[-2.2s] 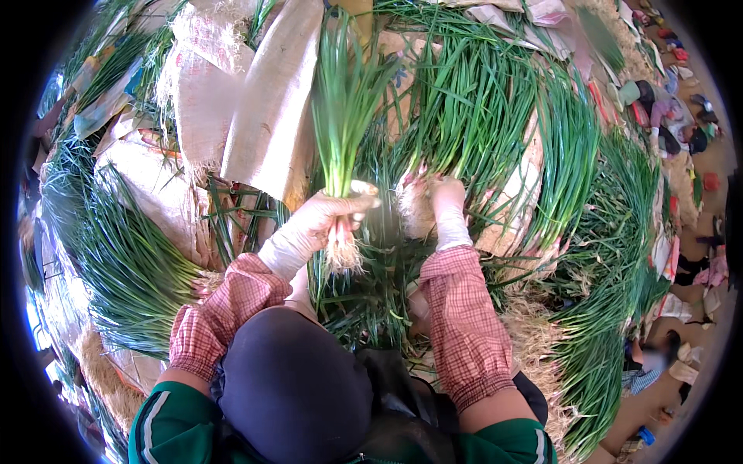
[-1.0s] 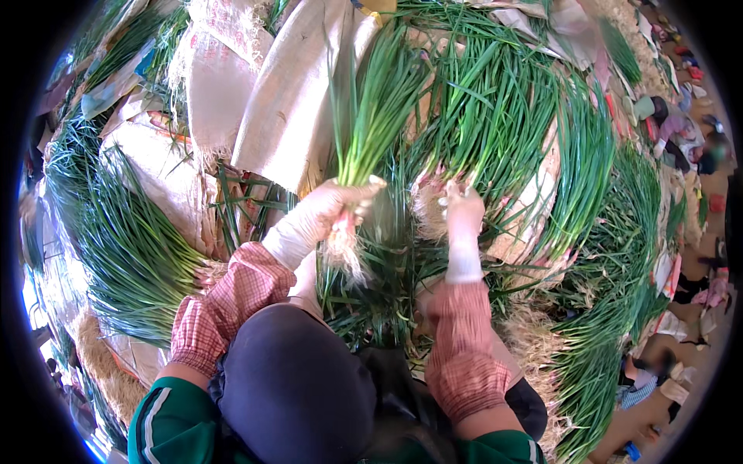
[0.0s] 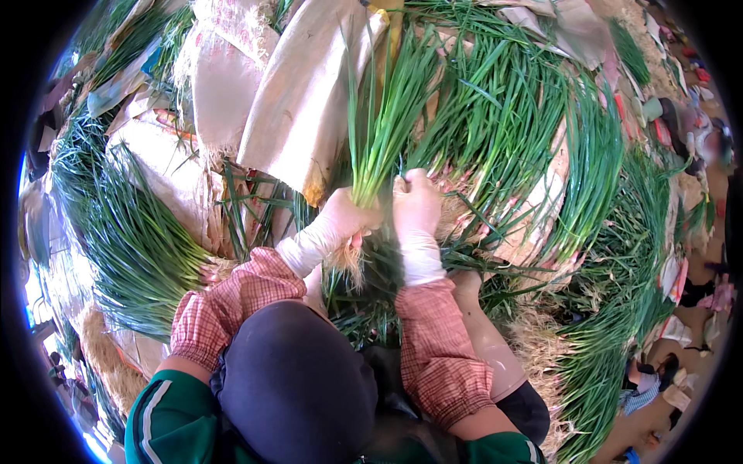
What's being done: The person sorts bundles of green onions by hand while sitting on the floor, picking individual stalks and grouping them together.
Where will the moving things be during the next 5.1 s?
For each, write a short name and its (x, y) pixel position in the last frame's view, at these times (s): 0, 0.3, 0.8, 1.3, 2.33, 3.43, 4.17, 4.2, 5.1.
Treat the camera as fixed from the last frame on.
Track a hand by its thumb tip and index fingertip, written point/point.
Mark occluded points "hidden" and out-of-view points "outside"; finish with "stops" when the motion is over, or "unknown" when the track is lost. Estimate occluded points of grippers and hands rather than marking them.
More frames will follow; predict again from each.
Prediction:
bunch of green onions: (375, 157) (366, 152) (375, 149) (368, 158) (352, 152) (349, 128) (352, 142) (352, 142) (341, 148)
green onion stalk: hidden hidden hidden hidden hidden (462, 134) (419, 142) (412, 145) hidden
left hand: (381, 221)/(375, 212) (367, 195)/(371, 193) (387, 211)/(382, 208) (378, 210)/(376, 207) (358, 194)/(363, 189) (353, 184)/(361, 167) (372, 195)/(373, 191) (375, 199)/(374, 196) (345, 195)/(361, 178)
right hand: (399, 182)/(410, 186) (406, 187)/(398, 194) (427, 183)/(423, 187) (394, 223)/(389, 233) (392, 184)/(398, 165) (452, 166)/(448, 172) (409, 172)/(407, 178) (402, 177)/(400, 183) (360, 187)/(356, 192)

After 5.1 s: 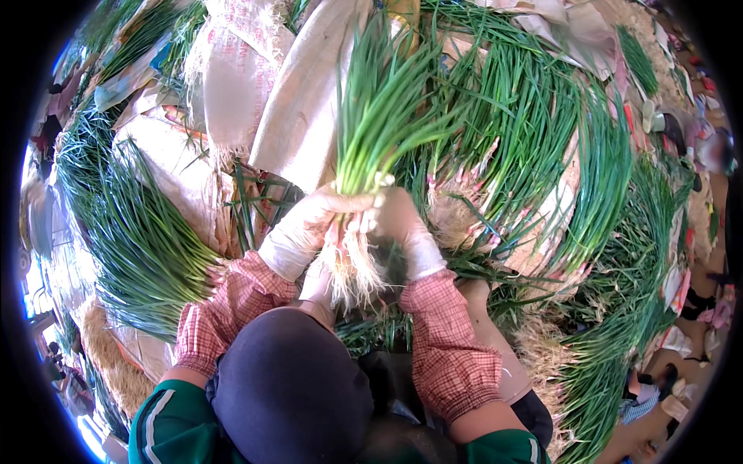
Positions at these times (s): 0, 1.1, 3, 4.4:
left hand: (370, 201)/(385, 183) (371, 192)/(378, 174) (382, 217)/(382, 200) (374, 202)/(381, 201)
right hand: (380, 191)/(376, 196) (417, 208)/(420, 211) (387, 224)/(387, 222) (418, 191)/(407, 185)

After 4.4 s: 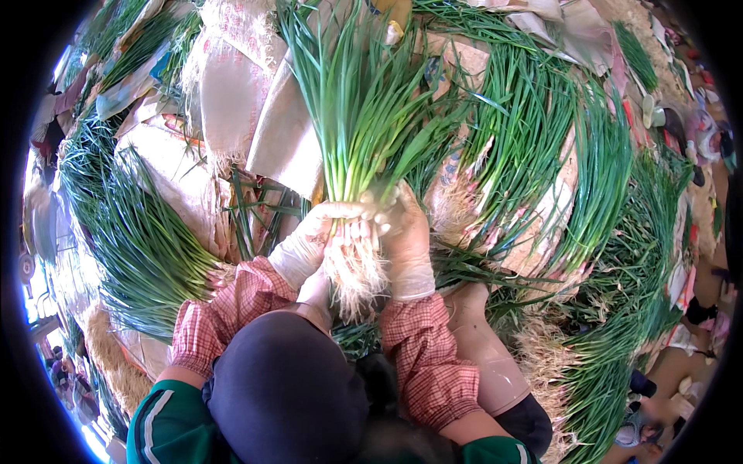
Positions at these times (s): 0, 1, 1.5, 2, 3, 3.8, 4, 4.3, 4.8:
bunch of green onions: (353, 157) (327, 169) (343, 165) (341, 160) (316, 147) (373, 173) (372, 175) (350, 173) (303, 152)
left hand: (357, 204)/(365, 204) (328, 228)/(340, 227) (351, 220)/(360, 214) (345, 213)/(364, 201) (322, 195)/(335, 190) (383, 244)/(385, 236) (381, 239)/(383, 231) (357, 228)/(365, 222) (301, 212)/(326, 180)
right hand: (403, 192)/(392, 187) (425, 157)/(421, 149) (394, 196)/(386, 194) (429, 204)/(434, 194) (430, 182)/(441, 182) (400, 203)/(398, 205) (389, 216)/(382, 214) (397, 216)/(397, 219) (500, 186)/(491, 182)

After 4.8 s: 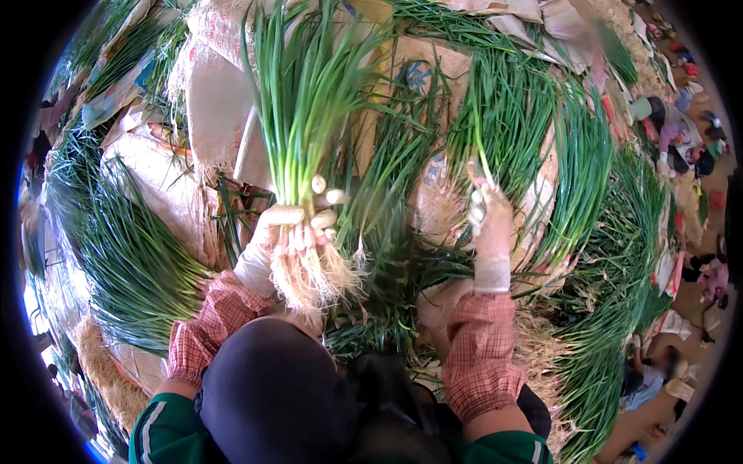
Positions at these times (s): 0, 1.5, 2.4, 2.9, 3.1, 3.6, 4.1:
bunch of green onions: (297, 157) (323, 167) (354, 177) (340, 171) (337, 175) (328, 176) (336, 161)
left hand: (296, 215)/(320, 184) (324, 216)/(356, 205) (360, 233)/(365, 234) (334, 231)/(345, 223) (349, 240)/(353, 231) (333, 230)/(339, 225) (332, 215)/(360, 202)
right hand: (488, 186)/(478, 183) (445, 162)/(444, 169) (383, 218)/(379, 217) (381, 205)/(376, 208) (393, 195)/(401, 199) (427, 197)/(420, 194) (445, 172)/(440, 174)

